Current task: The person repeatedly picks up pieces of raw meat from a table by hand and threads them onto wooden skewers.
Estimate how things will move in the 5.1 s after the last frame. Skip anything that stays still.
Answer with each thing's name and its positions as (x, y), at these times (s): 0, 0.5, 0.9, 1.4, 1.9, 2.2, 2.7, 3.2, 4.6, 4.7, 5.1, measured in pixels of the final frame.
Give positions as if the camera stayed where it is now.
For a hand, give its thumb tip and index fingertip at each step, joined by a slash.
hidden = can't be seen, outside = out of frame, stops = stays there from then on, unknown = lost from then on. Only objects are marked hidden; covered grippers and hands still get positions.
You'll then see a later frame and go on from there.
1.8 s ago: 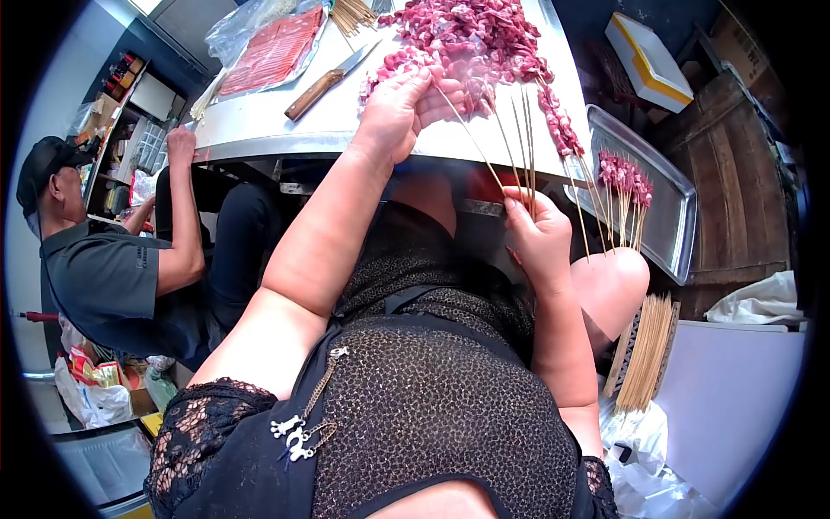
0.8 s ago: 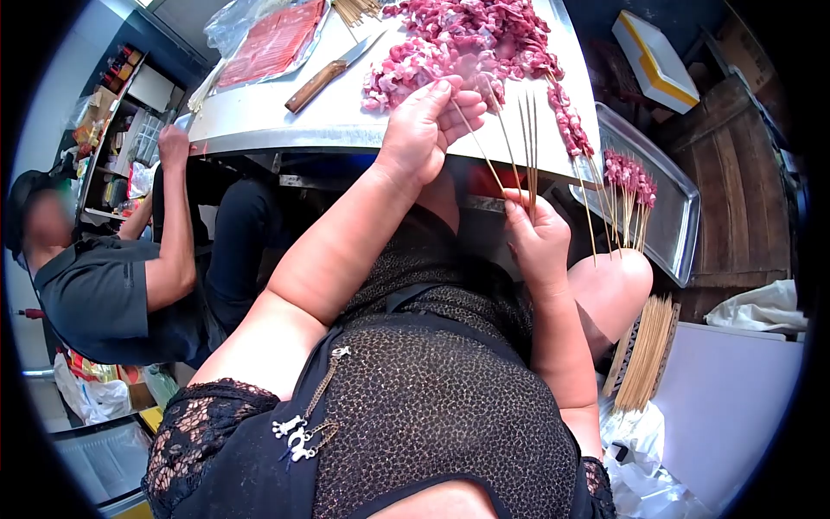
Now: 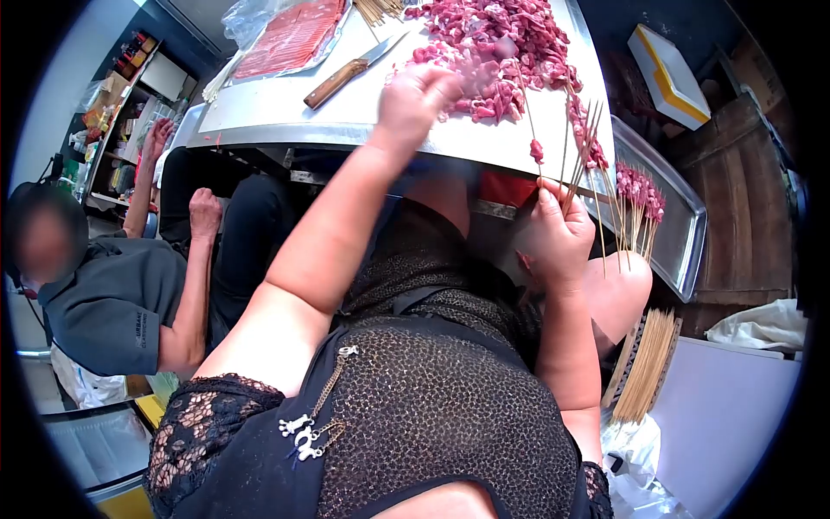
bunch of wooden skewers: (580, 166) (572, 165) (569, 168) (545, 157) (548, 160) (552, 160) (561, 170) (545, 171) (556, 165) stops
wooden meat skewer: (534, 140) (528, 145) (525, 147) (499, 134) (504, 139) (512, 148) (512, 148) (499, 161) (503, 135) stops
red raw meat piece: (537, 152) (531, 156) (528, 157) (507, 153) (511, 160) (514, 153) (520, 167) (507, 176) (516, 161) stops
pale fatty meat piece: hidden hidden (462, 65) (466, 63) (482, 69) (505, 96) (486, 66) (480, 98) (506, 140) stops
left hand: (461, 84)/(459, 84) (451, 74)/(442, 68) (472, 67)/(467, 64) (455, 58)/(467, 63) (478, 67)/(488, 70) (499, 92)/(512, 99) (481, 69)/(492, 64) (474, 90)/(493, 96) (472, 59)/(483, 64) stops
right hand: (544, 194)/(540, 181) (541, 197)/(536, 186) (538, 201)/(533, 190) (524, 192)/(518, 182) (525, 199)/(520, 189) (522, 195)/(515, 184) (532, 208)/(528, 196) (522, 212)/(517, 202) (529, 201)/(524, 191) stops

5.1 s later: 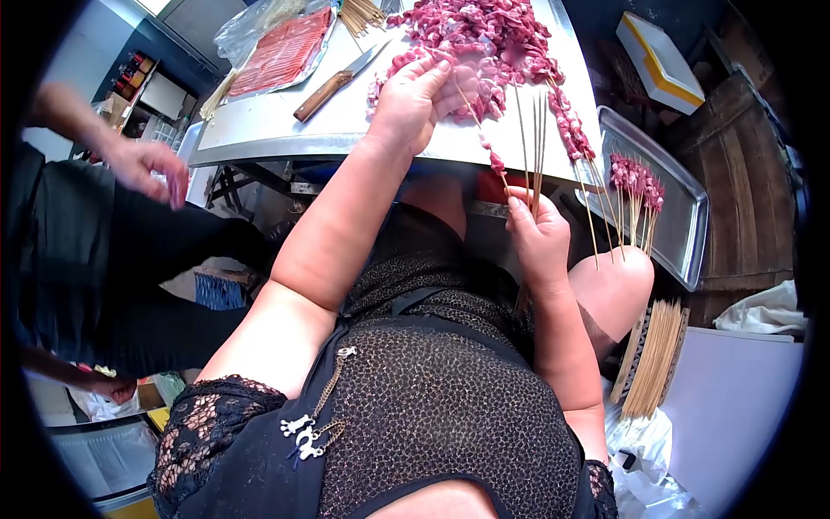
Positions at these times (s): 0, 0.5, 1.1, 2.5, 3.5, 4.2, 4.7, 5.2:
bunch of wooden skewers: (537, 161) (540, 160) (537, 161) (564, 160) (525, 167) (520, 165) (528, 165) (534, 163)
wooden meat skewer: (484, 138) (489, 137) (485, 141) (520, 137) (474, 149) (473, 148) (478, 147) (485, 143)
red raw meat piece: (498, 165) (501, 160) (497, 166) (525, 161) (490, 176) (491, 180) (494, 178) (500, 174)
pale fatty meat piece: (485, 143) (490, 140) (485, 146) (520, 139) (479, 159) (479, 164) (484, 161) (490, 155)
red raw meat piece: (444, 58) (463, 72) (446, 67) (515, 117) (469, 137) (469, 142) (473, 141) (480, 134)
left hand: (444, 63)/(454, 64) (451, 72)/(470, 71) (442, 76)/(463, 79) (431, 112)/(422, 110) (422, 89)/(434, 81) (430, 78)/(444, 78) (432, 84)/(450, 85) (454, 92)/(469, 90)
right hand: (511, 201)/(506, 192) (517, 199)/(514, 188) (515, 203)/(510, 192) (532, 191)/(527, 179) (506, 203)/(501, 193) (507, 206)/(503, 197) (513, 204)/(509, 194) (515, 202)/(511, 191)

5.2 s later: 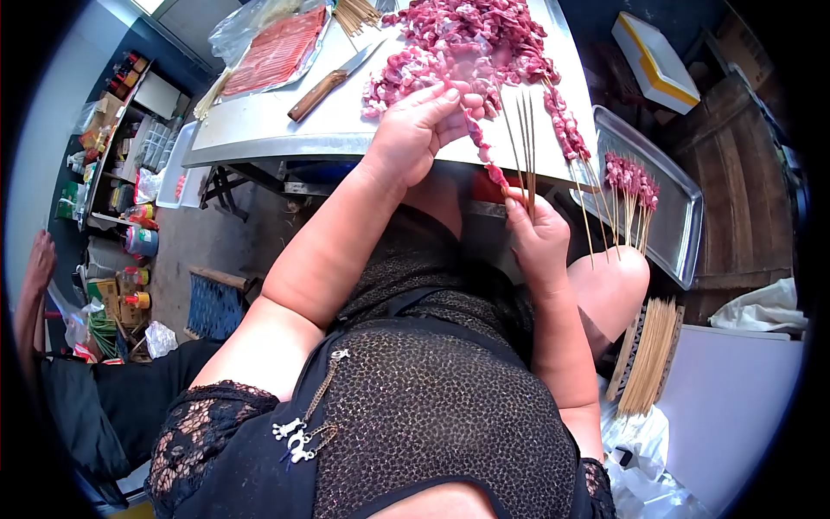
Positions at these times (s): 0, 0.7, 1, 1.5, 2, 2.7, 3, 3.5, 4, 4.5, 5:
bunch of wooden skewers: (529, 162) (514, 171) (525, 170) (553, 132) (509, 157) (526, 169) (526, 168) (524, 170) (525, 169) (516, 173) (518, 171)
wooden meat skewer: (480, 143) (476, 150) (497, 149) (550, 118) (558, 149) stops
wooden meat skewer: hidden hidden hidden hidden (486, 149) (478, 152) (477, 152) (475, 155) (471, 155) (470, 163) (475, 162)
red raw meat piece: (495, 174) (480, 160) hidden hidden hidden hidden hidden hidden hidden hidden hidden
red raw meat piece: hidden hidden hidden hidden (464, 97) (441, 91) (443, 94) (445, 98) (440, 97) (449, 107) (456, 119)
left hand: (449, 91)/(464, 90) (457, 93)/(477, 96) (471, 86)/(497, 84) (473, 107)/(478, 104) (452, 92)/(461, 86) (443, 85)/(445, 72) (441, 89)/(444, 76) (449, 100)/(452, 81) (434, 97)/(458, 98) (443, 110)/(467, 114) (454, 124)/(475, 126)
right hand: (511, 202)/(507, 191) (505, 215)/(505, 201) (515, 213)/(517, 197) (540, 187)/(537, 173) (503, 195)/(496, 193) (505, 204)/(504, 193) (505, 206)/(501, 195) (502, 207)/(499, 196) (495, 205)/(490, 194) stops

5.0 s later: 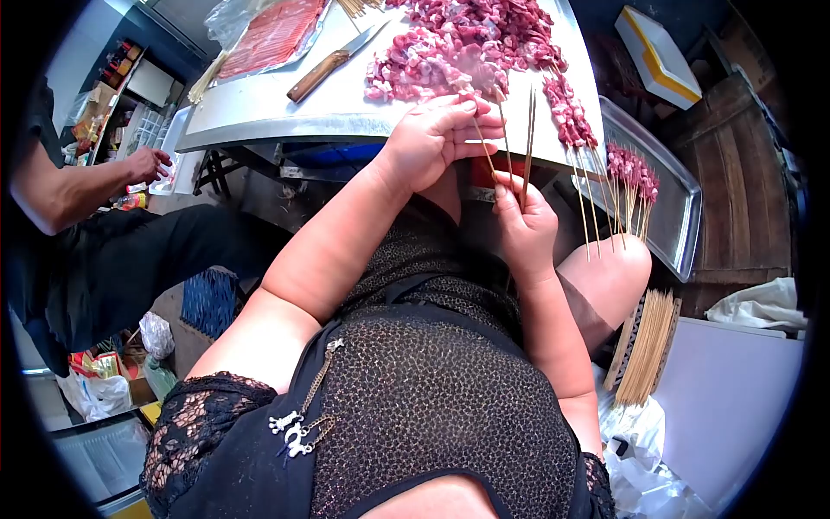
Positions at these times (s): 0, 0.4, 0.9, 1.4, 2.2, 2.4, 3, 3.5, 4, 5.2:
bunch of wooden skewers: (528, 156) (558, 147) (545, 149) (534, 149) (551, 151) (548, 151) (543, 155) (522, 151) (561, 140) (555, 153)
wooden meat skewer: (484, 145) (512, 134) (497, 129) (487, 131) (503, 130) (496, 130) (492, 137) (474, 144) (514, 117) (508, 135)
red raw meat piece: (467, 100) (515, 141) (506, 149) (497, 154) (506, 143) (504, 152) (502, 157) (481, 162) (518, 135) (514, 152)
pale fatty meat piece: hidden hidden (442, 63) (460, 70) (491, 82) (475, 70) (468, 80) (465, 94) (513, 112) (506, 129)
left hand: (465, 105)/(486, 108) (509, 142)/(517, 140) (438, 67)/(435, 68) (451, 71)/(471, 74) (473, 72)/(488, 76) (463, 67)/(482, 68) (451, 64)/(475, 70) (456, 102)/(472, 103) (475, 59)/(458, 57) (432, 59)/(444, 57)
right hand: (499, 189)/(497, 175) (523, 174)/(519, 158) (516, 180)/(512, 167) (506, 184)/(502, 171) (515, 175)/(509, 162) (516, 182)/(513, 168) (512, 188)/(508, 173) (495, 189)/(490, 178) (526, 165)/(522, 152) (522, 182)/(518, 169)

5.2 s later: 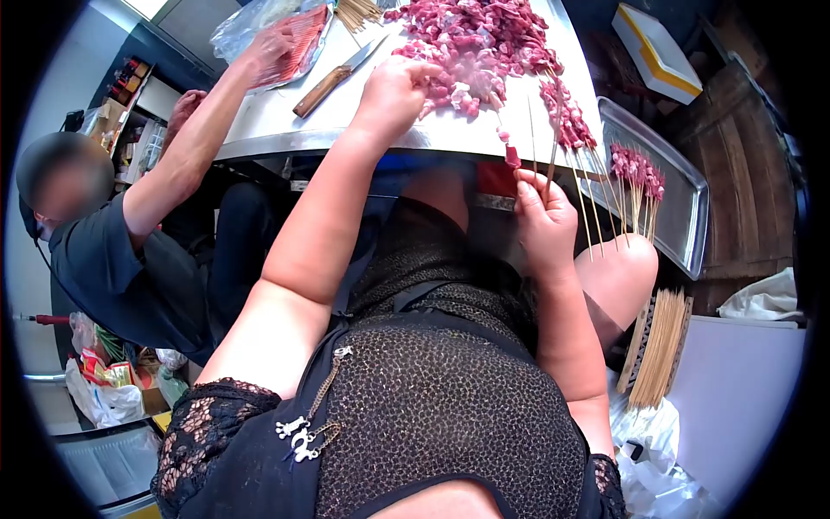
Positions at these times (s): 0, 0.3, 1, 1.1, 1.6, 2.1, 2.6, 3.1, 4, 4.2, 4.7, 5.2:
bunch of wooden skewers: (552, 156) (563, 153) (535, 154) (535, 153) (529, 154) (532, 151) (531, 152) (536, 148) (494, 168) (484, 169) (579, 156) (548, 154)
wooden meat skewer: (506, 140) (516, 134) (488, 142) (488, 142) (481, 142) (483, 141) (486, 142) (484, 138) (456, 145) (456, 148) (540, 116) (503, 125)
red raw meat piece: (512, 157) (523, 152) (500, 163) (500, 165) (494, 165) (495, 160) (501, 162) (498, 160) hidden hidden (540, 117) (505, 126)
pale fatty meat piece: (503, 135) (515, 130) (488, 143) (488, 145) (483, 145) (482, 139) (488, 144) (484, 140) hidden hidden hidden hidden
left hand: (429, 71)/(441, 67) (455, 85)/(442, 83) (448, 79)/(467, 80) (450, 79)/(462, 77) (447, 83)/(447, 75) (448, 80)/(458, 74) (453, 86)/(469, 89) (448, 79)/(466, 80) (435, 87)/(455, 91) (443, 87)/(469, 99) (485, 101)/(470, 99) (427, 71)/(439, 70)
right hand: (522, 186)/(517, 173) (531, 182)/(528, 169) (512, 189)/(507, 179) (513, 192)/(508, 181) (507, 190)/(503, 180) (508, 186)/(504, 177) (517, 188)/(515, 176) (512, 187)/(506, 175) (489, 204)/(485, 192) (483, 209)/(478, 195) (546, 177)/(539, 163) (523, 182)/(515, 171)

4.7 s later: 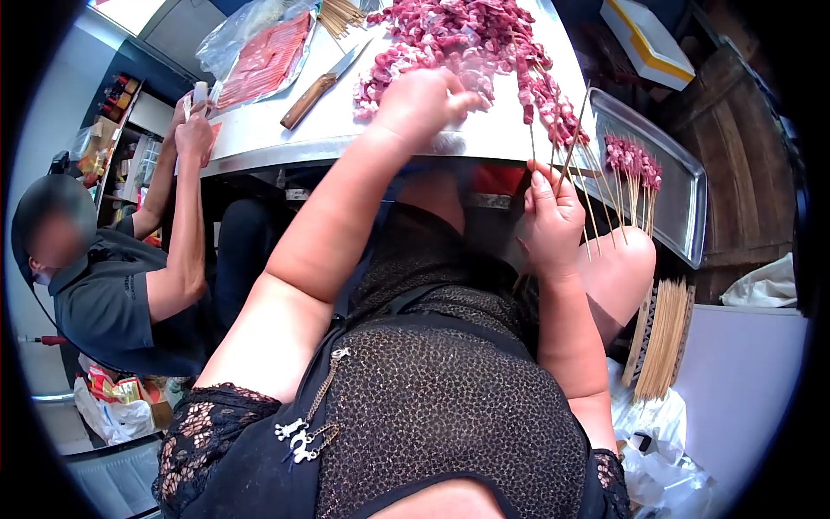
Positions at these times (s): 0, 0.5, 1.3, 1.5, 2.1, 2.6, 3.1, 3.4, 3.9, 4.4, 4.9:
bunch of wooden skewers: (569, 153) (538, 154) (511, 159) (510, 160) (510, 157) (503, 159) (499, 161) (487, 173) (522, 163) (523, 162) (511, 171)
wooden meat skewer: (528, 114) (490, 126) (455, 138) (453, 139) (455, 138) (445, 143) (456, 150) (453, 160) (470, 149) (472, 152) (462, 154)
red raw meat piece: (528, 115) (492, 127) (465, 148) (463, 148) (464, 146) (454, 151) (462, 155) (467, 157) (476, 161) (477, 160) hidden
pale fatty meat piece: hidden hidden (453, 136) (451, 137) (452, 135) (443, 137) (453, 139) (459, 141) (470, 143) (472, 145) hidden
left hand: (471, 103)/(456, 101) (410, 76)/(422, 74) (403, 70)/(405, 58) (408, 74)/(409, 59) (406, 72)/(420, 66) (400, 86)/(421, 79) (443, 97)/(457, 89) (443, 102)/(458, 109) (423, 89)/(467, 97) (447, 104)/(474, 104) (435, 93)/(476, 98)
right hand: (537, 177)/(529, 163) (513, 184)/(505, 172) (502, 199)/(495, 188) (499, 198)/(494, 188) (499, 198)/(493, 185) (490, 202)/(485, 191) (485, 204)/(478, 192) (476, 218)/(469, 207) (496, 205)/(487, 195) (498, 203)/(487, 195) (489, 202)/(479, 197)

